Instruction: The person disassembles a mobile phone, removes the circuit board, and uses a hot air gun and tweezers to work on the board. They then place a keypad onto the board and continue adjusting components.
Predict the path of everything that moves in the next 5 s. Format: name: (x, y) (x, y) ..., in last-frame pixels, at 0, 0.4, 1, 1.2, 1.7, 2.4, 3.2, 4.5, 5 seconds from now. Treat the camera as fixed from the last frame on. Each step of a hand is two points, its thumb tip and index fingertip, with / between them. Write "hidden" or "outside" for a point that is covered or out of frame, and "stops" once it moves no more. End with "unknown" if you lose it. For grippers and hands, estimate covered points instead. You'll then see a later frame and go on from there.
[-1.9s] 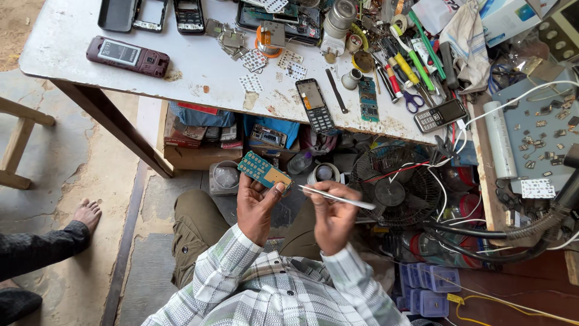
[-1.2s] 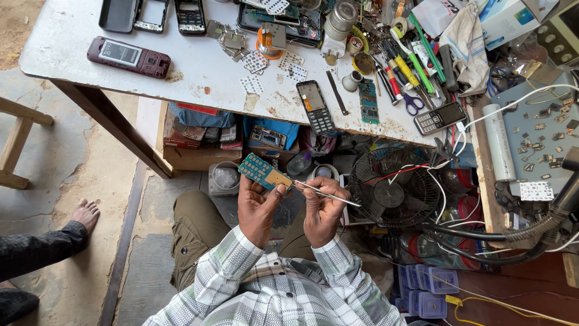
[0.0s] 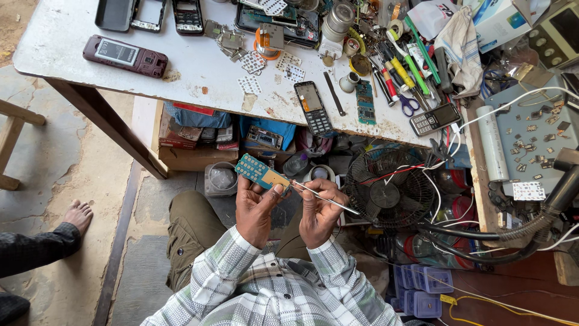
green and gold phone circuit board: (262, 174) (262, 175) (270, 174) (270, 173) (270, 171) (262, 172) (242, 170) (242, 165) (265, 147)
metal tweezers: (326, 197) (324, 197) (333, 195) (335, 195) (349, 193) (393, 111) (388, 114) stops
thin wooden stick: hidden hidden hidden hidden hidden hidden (381, 67) (367, 57) (373, 77)
left hand: (279, 187)/(263, 167) (279, 188)/(263, 167) (282, 186)/(271, 166) (284, 185)/(270, 165) (284, 185)/(268, 162) (273, 192)/(273, 172) (260, 192)/(253, 168) (257, 187)/(249, 162) (285, 176)/(277, 146)
right hand: (305, 193)/(321, 191) (304, 193)/(320, 191) (315, 192)/(330, 189) (315, 192)/(330, 188) (334, 181)/(348, 173) (389, 111)/(396, 106) (389, 68)/(395, 71) (378, 51)/(372, 49) (395, 72)/(389, 67)

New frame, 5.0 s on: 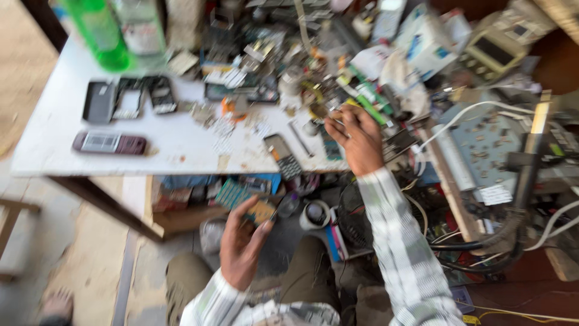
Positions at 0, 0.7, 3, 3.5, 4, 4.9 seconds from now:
green and gold phone circuit board: (245, 202) (258, 204) hidden hidden (233, 225) (247, 212)
thin wooden stick: (337, 118) (314, 202) (346, 149) stops
yellow soldering iron: hidden hidden outside outside (388, 224) (362, 253)
left hand: (268, 226)/(256, 199) (281, 227)/(269, 202) unknown
right hand: (348, 116)/(342, 113) (308, 207)/(308, 201) outside outside (395, 228)/(392, 223) (367, 261)/(372, 252)

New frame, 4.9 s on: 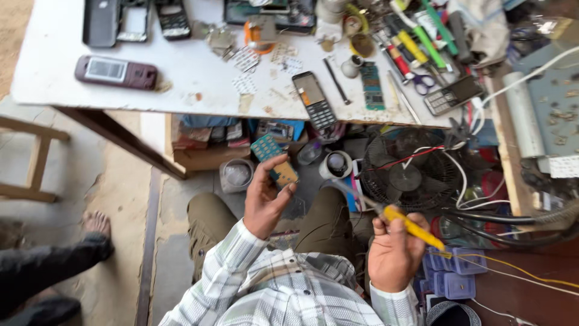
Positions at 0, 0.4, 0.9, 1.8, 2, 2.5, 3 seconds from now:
yellow soldering iron: (395, 216) (350, 234) (349, 234) (346, 236) (345, 237) (343, 237) (349, 236)
right hand: (401, 224)/(407, 215) (348, 243)/(365, 238) (344, 242)/(360, 236) (343, 245)/(358, 241) (342, 244)/(357, 241) (339, 245)/(355, 242) (344, 244)/(360, 241)

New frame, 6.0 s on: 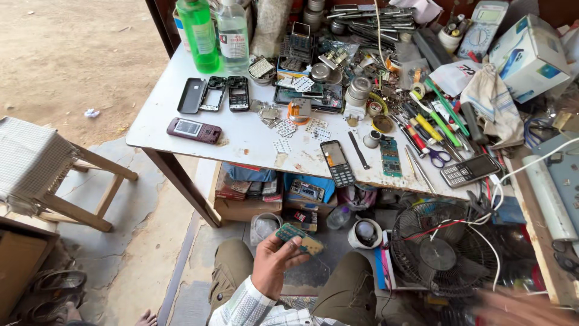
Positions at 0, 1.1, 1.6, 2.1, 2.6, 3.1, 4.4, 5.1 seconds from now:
green and gold phone circuit board: (299, 239) (202, 248) (185, 239) (174, 218) (214, 105) (218, 104) (206, 125) (163, 220)
white keypad dome sheet: (286, 129) (286, 129) (286, 129) (286, 129) (278, 115) (272, 112) (302, 146) (256, 210)
left hand: (296, 240)/(298, 235) (205, 251)/(207, 238) (190, 242)/(193, 228) (184, 220)/(181, 204) (233, 117)/(213, 89) (245, 113)/(222, 85) (198, 115)/(209, 110) (153, 222)/(150, 214)
right hand: (500, 276)/(530, 267) (250, 133)/(245, 101) (248, 135)/(237, 105) (249, 128)/(230, 102) (253, 112)/(248, 80) (253, 115)/(251, 100) (275, 148)/(274, 138) (223, 240)/(228, 212)

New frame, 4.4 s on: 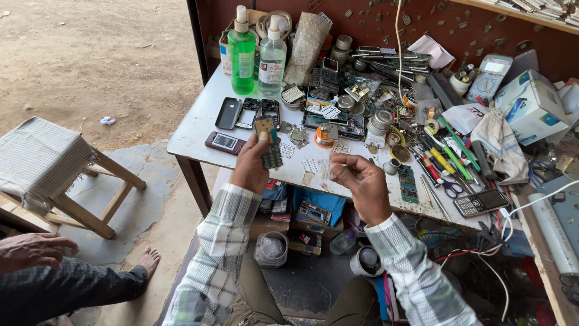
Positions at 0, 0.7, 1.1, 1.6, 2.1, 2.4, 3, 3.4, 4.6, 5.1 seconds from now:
green and gold phone circuit board: (268, 142) (230, 222) (222, 234) (220, 228) (229, 212) (232, 210) (225, 206) (223, 208) (214, 210) (219, 213)
white keypad dome sheet: (333, 168) (278, 233) (252, 237) (243, 225) (255, 211) (258, 207) (250, 204) (247, 205) (238, 210) (243, 206)
left hand: (264, 133)/(271, 130) (223, 222)/(218, 215) (214, 238)/(200, 230) (217, 234)/(192, 211) (229, 221)/(219, 201) (232, 218)/(222, 197) (226, 216)/(214, 195) (222, 217)/(211, 197) (222, 223)/(200, 200) (226, 225)/(205, 202)
right hand: (337, 167)/(333, 158) (281, 244)/(283, 220) (255, 252)/(260, 221) (247, 242)/(254, 213) (260, 228)/(267, 199) (262, 223)/(270, 194) (255, 222)/(261, 192) (253, 221)/(259, 193) (243, 237)/(257, 187) (263, 206)/(267, 175)

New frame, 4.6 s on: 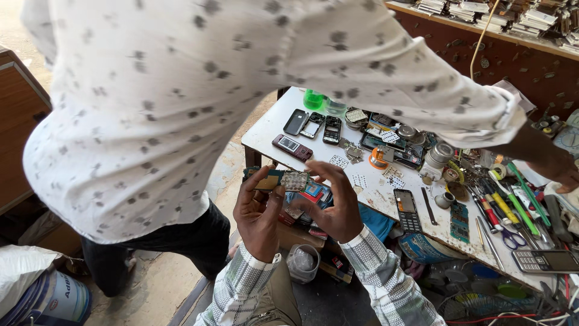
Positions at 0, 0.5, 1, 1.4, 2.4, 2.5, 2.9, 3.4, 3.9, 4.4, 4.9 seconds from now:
green and gold phone circuit board: (275, 179) (277, 183) (281, 181) (283, 181) (284, 182) (284, 182) (296, 190) (341, 216) (372, 243) (396, 258) (445, 318)
white keypad dome sheet: (294, 181) (296, 185) (299, 183) (301, 184) (301, 184) (301, 184) (310, 193) (350, 229) (373, 263) (399, 276) outside
left hand: (279, 190)/(266, 169) (281, 194)/(268, 173) (285, 192)/(273, 171) (289, 192)/(277, 171) (288, 193)/(275, 172) (288, 193)/(275, 171) (296, 201)/(285, 178) (343, 232)/(301, 188) (374, 255)/(349, 210) (397, 269)/(375, 227) (431, 226)/(401, 205)
right hand: (293, 204)/(314, 164) (313, 187)/(321, 165) (312, 186)/(327, 163) (315, 188)/(331, 163) (315, 185)/(315, 178) (316, 185)/(316, 177) (314, 194)/(316, 180) (354, 231)/(353, 230) (380, 260)/(376, 261) (393, 277)/(395, 273) outside

